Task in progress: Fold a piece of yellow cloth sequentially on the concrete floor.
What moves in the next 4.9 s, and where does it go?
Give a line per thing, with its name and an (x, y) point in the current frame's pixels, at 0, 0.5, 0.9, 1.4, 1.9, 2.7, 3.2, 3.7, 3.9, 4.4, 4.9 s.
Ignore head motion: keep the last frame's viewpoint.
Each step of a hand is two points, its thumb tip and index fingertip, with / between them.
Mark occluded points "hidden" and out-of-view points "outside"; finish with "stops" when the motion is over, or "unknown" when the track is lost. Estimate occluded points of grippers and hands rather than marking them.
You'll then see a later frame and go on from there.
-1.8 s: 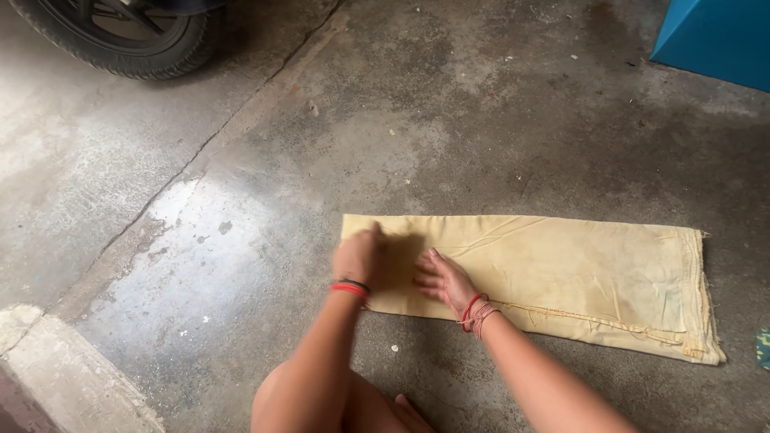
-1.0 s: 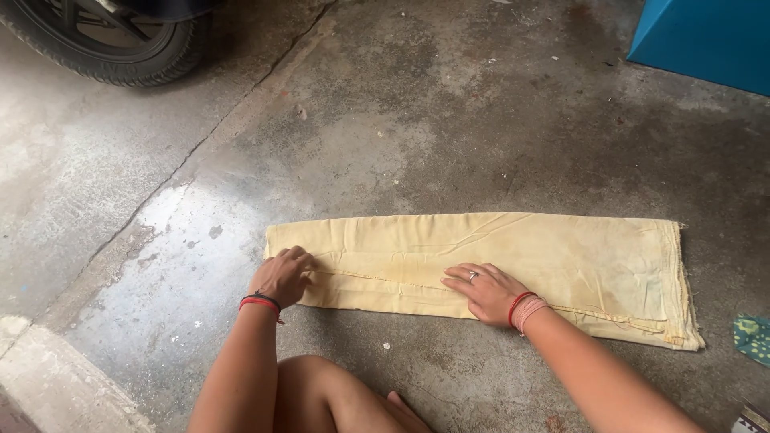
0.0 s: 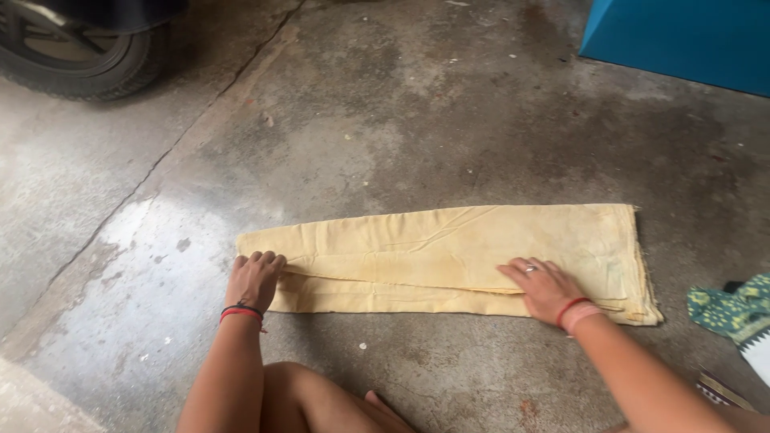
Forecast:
yellow cloth: (448, 262) (443, 257) (449, 254) (455, 254) (456, 253) (452, 252) (452, 247) (450, 246) (450, 244) (451, 246) (458, 252)
left hand: (273, 270)/(281, 267) (275, 262)/(277, 261) (273, 260)/(276, 253) (273, 227)/(272, 226) (281, 226)/(276, 217) (546, 290)/(548, 264) (550, 277)/(548, 247) (504, 230)/(506, 222) (520, 229)/(512, 225) (544, 274)/(547, 253) (498, 275)/(492, 247)
right hand: (528, 289)/(498, 265) (628, 285)/(619, 261) (636, 235)/(634, 224) (622, 209)/(639, 200) (617, 209)/(631, 197) (572, 242)/(548, 230) (562, 226)/(551, 219) (569, 217)/(550, 211) (567, 220)/(552, 217) (564, 230)/(551, 229) (503, 285)/(493, 254)

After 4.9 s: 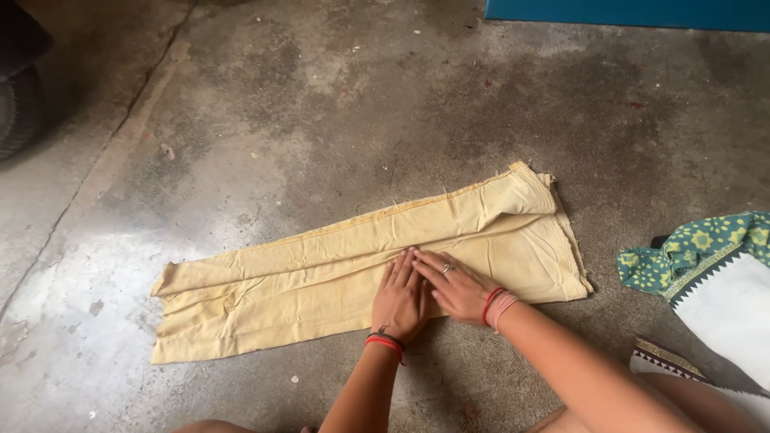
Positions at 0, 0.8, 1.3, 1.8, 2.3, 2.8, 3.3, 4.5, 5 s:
yellow cloth: (377, 269) (375, 271) (374, 265) (374, 265) (373, 264) (374, 258) (376, 266) (368, 285) (368, 277)
left hand: (425, 282)/(417, 252) (388, 284)/(365, 258) (477, 285)/(467, 254) (475, 267)/(465, 232) (450, 253)/(438, 231) (408, 234)/(419, 212) (355, 245)/(363, 234) (373, 309)/(379, 289) (466, 249)/(461, 216)
right hand: (434, 290)/(418, 261) (437, 288)/(435, 248) (474, 287)/(468, 241) (482, 261)/(487, 223) (507, 224)/(512, 210) (527, 203)/(490, 187) (529, 199)/(504, 190) (536, 283)/(513, 259) (476, 252)/(470, 220)

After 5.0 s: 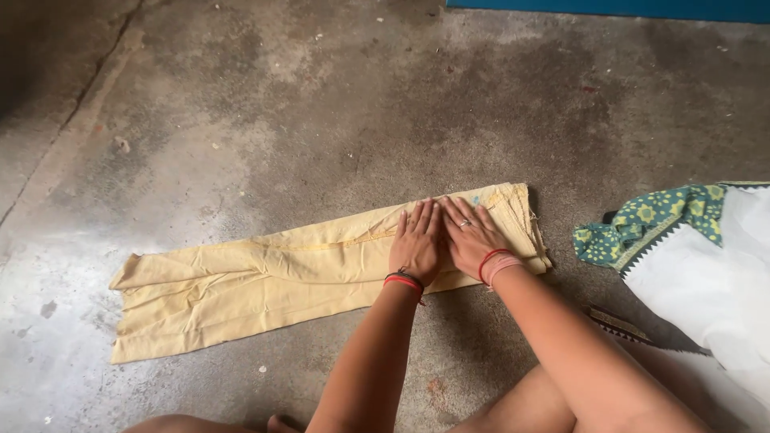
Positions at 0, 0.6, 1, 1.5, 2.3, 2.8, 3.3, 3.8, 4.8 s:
yellow cloth: (339, 266) (341, 264) (346, 271) (365, 269) (357, 270) (347, 274) (350, 278) (345, 280) (349, 274)
left hand: (438, 236)/(433, 203) (425, 233)/(410, 203) (333, 245)/(318, 219) (166, 290)/(166, 300) (139, 273)/(147, 275) (125, 305)/(136, 313) (143, 329)/(134, 308) (140, 345)/(131, 319) (158, 313)/(141, 315)
right hand: (448, 239)/(442, 207) (437, 240)/(437, 206) (416, 268)/(414, 224) (325, 284)/(319, 244) (327, 286)/(304, 266) (349, 288)/(317, 281) (370, 286)/(327, 274) (377, 290)/(343, 286) (443, 239)/(438, 222)

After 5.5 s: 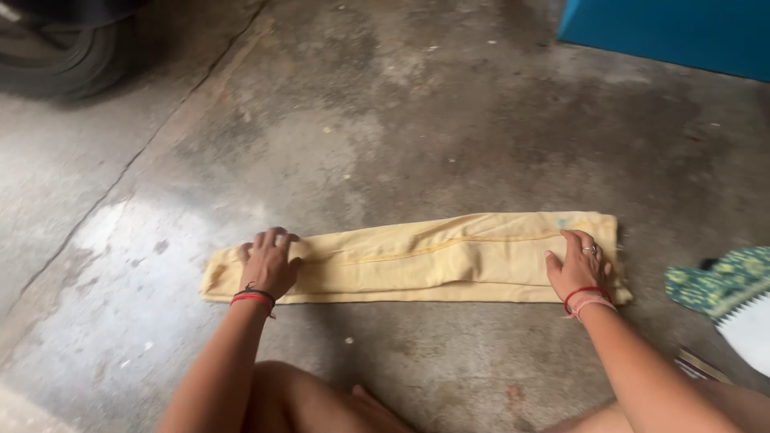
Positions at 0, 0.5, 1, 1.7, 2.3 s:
left hand: (298, 259)/(292, 237) (456, 287)/(452, 252) (453, 280)/(457, 247) (466, 277)/(453, 270) (453, 287)/(453, 273)
right hand: (549, 256)/(564, 233) (575, 271)/(604, 260) (583, 271)/(597, 278) (593, 270)/(611, 257) (591, 272)/(607, 276)

